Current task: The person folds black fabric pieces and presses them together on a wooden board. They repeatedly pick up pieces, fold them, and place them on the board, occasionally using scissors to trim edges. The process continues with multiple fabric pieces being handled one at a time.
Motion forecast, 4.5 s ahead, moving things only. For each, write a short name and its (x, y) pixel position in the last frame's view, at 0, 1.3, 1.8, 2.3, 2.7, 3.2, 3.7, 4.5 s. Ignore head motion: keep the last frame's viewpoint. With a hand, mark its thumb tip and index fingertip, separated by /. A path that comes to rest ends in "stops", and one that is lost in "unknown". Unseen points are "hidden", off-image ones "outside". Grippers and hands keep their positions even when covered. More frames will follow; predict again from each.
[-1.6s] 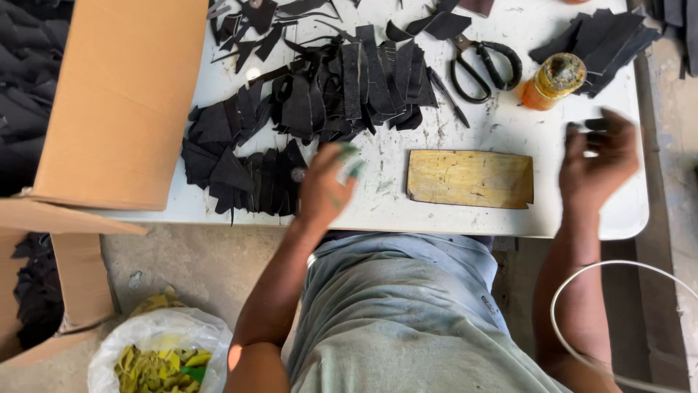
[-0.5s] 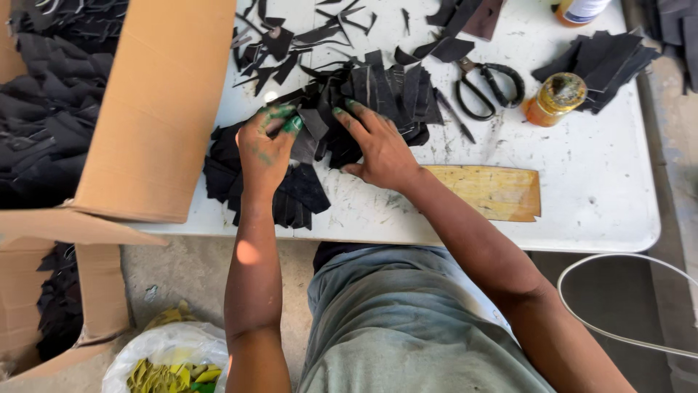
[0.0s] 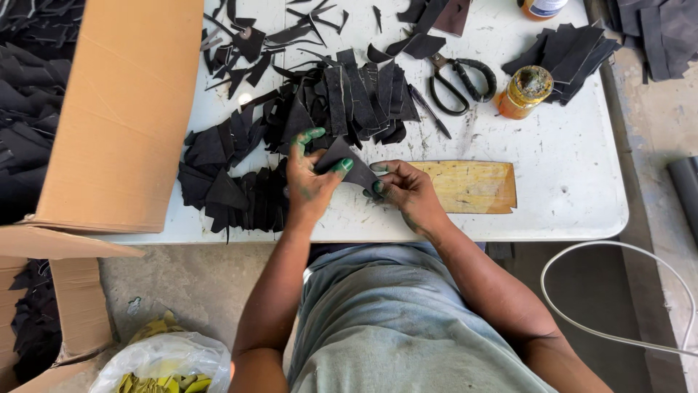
black trapezoid fabric piece: (348, 165) (361, 186) (324, 154) (322, 69) (320, 63) (321, 67) (310, 71) (316, 77)
left hand: (347, 164)/(322, 135) (374, 214)/(370, 189) (334, 188)/(330, 167) (363, 113)/(343, 83) (346, 106)/(340, 70) (353, 118)/(344, 81) (333, 108)/(333, 82) (290, 78)/(315, 74)
right hand: (379, 185)/(373, 169) (417, 155)/(423, 154) (423, 145)/(426, 134) (375, 132)/(379, 95) (380, 131)/(388, 96) (372, 140)/(385, 101) (390, 118)/(393, 117) (400, 111)/(410, 100)

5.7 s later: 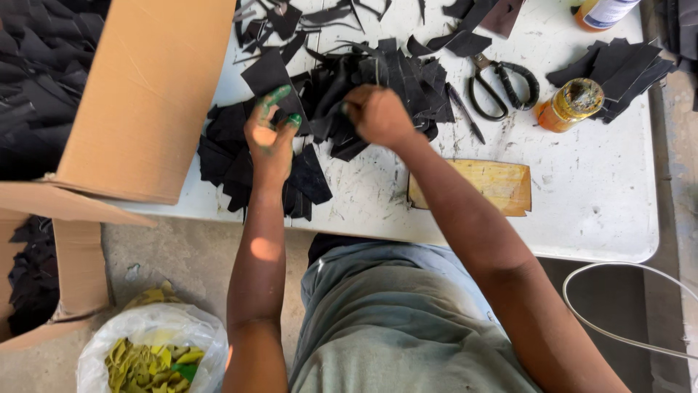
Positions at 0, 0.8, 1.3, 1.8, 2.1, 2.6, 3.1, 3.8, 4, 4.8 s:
black trapezoid fabric piece: (273, 83) (278, 86) (273, 88) (294, 76) (299, 80) (427, 122) (447, 149) (421, 163) stops
black tapered fabric piece: hidden hidden hidden (371, 76) (417, 55) (478, 123) (472, 163) (455, 178) stops
left hand: (297, 120)/(289, 90) (297, 123)/(292, 94) (292, 128)/(285, 97) (346, 111)/(311, 76) (347, 114)/(316, 78) (415, 148)/(425, 140) (449, 173)/(450, 160) (424, 196)/(431, 159) (425, 196)/(429, 157) (429, 196)/(432, 152)
right hand: (345, 106)/(345, 101) (376, 86)/(373, 78) (338, 131)/(312, 105) (376, 79)/(372, 78) (423, 58)/(418, 64) (485, 140)/(490, 125) (481, 191)/(486, 185) (448, 216)/(456, 170) stops

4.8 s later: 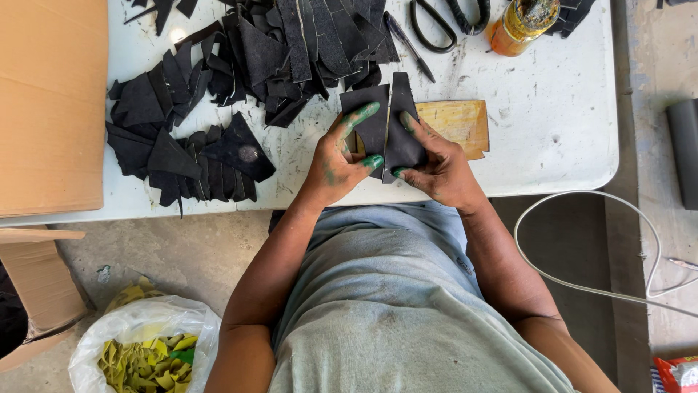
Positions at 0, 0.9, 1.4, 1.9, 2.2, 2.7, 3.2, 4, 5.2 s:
right hand: (401, 178)/(404, 117) (400, 177)/(406, 117) (399, 177)/(407, 115) (401, 177)/(411, 112) (401, 176)/(411, 112) (401, 174)/(408, 111) (400, 174)/(406, 111) (398, 160)/(407, 113) (401, 148)/(408, 114)

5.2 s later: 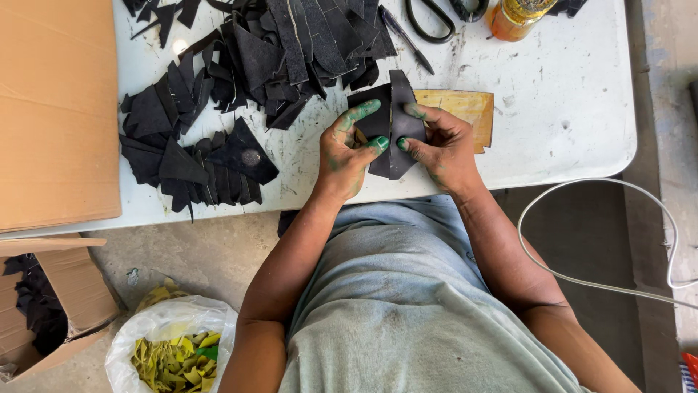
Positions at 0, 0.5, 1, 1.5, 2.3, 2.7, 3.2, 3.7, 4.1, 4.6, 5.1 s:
black trapezoid fabric piece: (373, 122) (365, 128) (371, 135) (370, 134) (370, 144) (372, 143) (378, 151) (382, 152) (413, 144) (412, 126) (414, 128)
black tapered fabric piece: (405, 126) (398, 131) (407, 145) (402, 142) (406, 151) (404, 150) (408, 158) (411, 156) (436, 152) (434, 130) (435, 135)
left hand: (383, 145)/(377, 106) (382, 141)/(348, 88) (379, 142)/(376, 120) (379, 141)/(371, 115) (378, 131)/(381, 114) (384, 132)/(384, 116) (387, 131)/(390, 124) (386, 131)/(389, 124) (405, 119)/(408, 110) (409, 152)/(415, 127) (411, 155)/(419, 123)
right hand: (403, 145)/(408, 109) (400, 150)/(412, 98) (401, 143)/(410, 129) (394, 141)/(405, 127) (404, 133)/(410, 125) (403, 134)/(409, 129) (407, 129)/(411, 121) (409, 128)/(413, 119) (431, 111)/(440, 102) (420, 140)/(435, 102) (431, 150)/(434, 113)

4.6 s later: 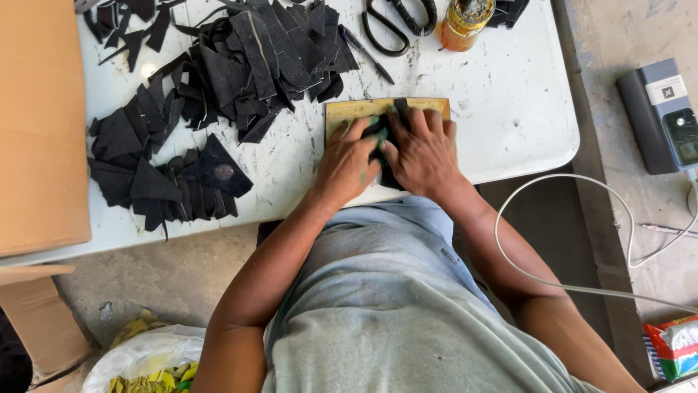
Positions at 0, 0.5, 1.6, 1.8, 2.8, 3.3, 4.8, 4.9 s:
black trapezoid fabric piece: (377, 138) (379, 140) (386, 159) (380, 137) (381, 118) (378, 118) (377, 113) (380, 111)
black tapered fabric piece: (397, 140) (399, 145) (407, 157) (404, 137) (400, 120) (396, 120) (403, 111) (403, 107)
left hand: (377, 162)/(380, 139) (379, 165)/(383, 135) (383, 155)/(377, 126) (379, 132)/(377, 103) (368, 151)/(380, 117) (365, 148)/(380, 116) (365, 149)/(376, 100) (364, 149)/(377, 100)
right hand: (386, 150)/(396, 115) (397, 158)/(396, 125) (427, 173)/(420, 159) (428, 147)/(423, 141) (398, 123)/(395, 120) (394, 137)/(390, 133) (386, 164)/(391, 131) (390, 149)/(394, 120)

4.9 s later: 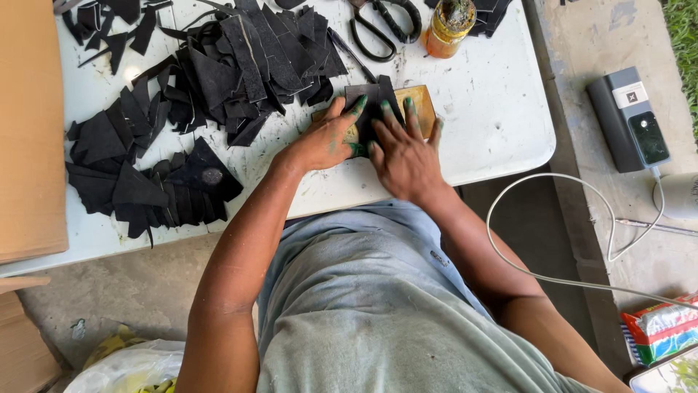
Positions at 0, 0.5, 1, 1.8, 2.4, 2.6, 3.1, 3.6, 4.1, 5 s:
black trapezoid fabric piece: (363, 114) (360, 111) (368, 124) outside hidden hidden hidden hidden hidden hidden
black tapered fabric piece: (386, 110) (380, 109) (390, 119) outside hidden hidden hidden hidden hidden hidden
long curved black fabric piece: hidden hidden hidden hidden hidden hidden hidden (224, 40) outside hidden
left hand: (348, 152)/(360, 104) (349, 153)/(358, 101) (355, 158)/(356, 103) (364, 171)/(370, 146) (305, 136)/(301, 119) (252, 105)/(233, 84) (283, 89)/(272, 49) (220, 40)/(221, 30) outside (244, 86)/(227, 54)
right hand: (375, 150)/(378, 123) (370, 139)/(378, 106) (399, 147)/(414, 111) outside (492, 28)/(497, 22) (394, 74)/(389, 70) (308, 89)/(290, 41) (283, 101)/(269, 50) (285, 111)/(266, 67) (299, 88)/(304, 43)

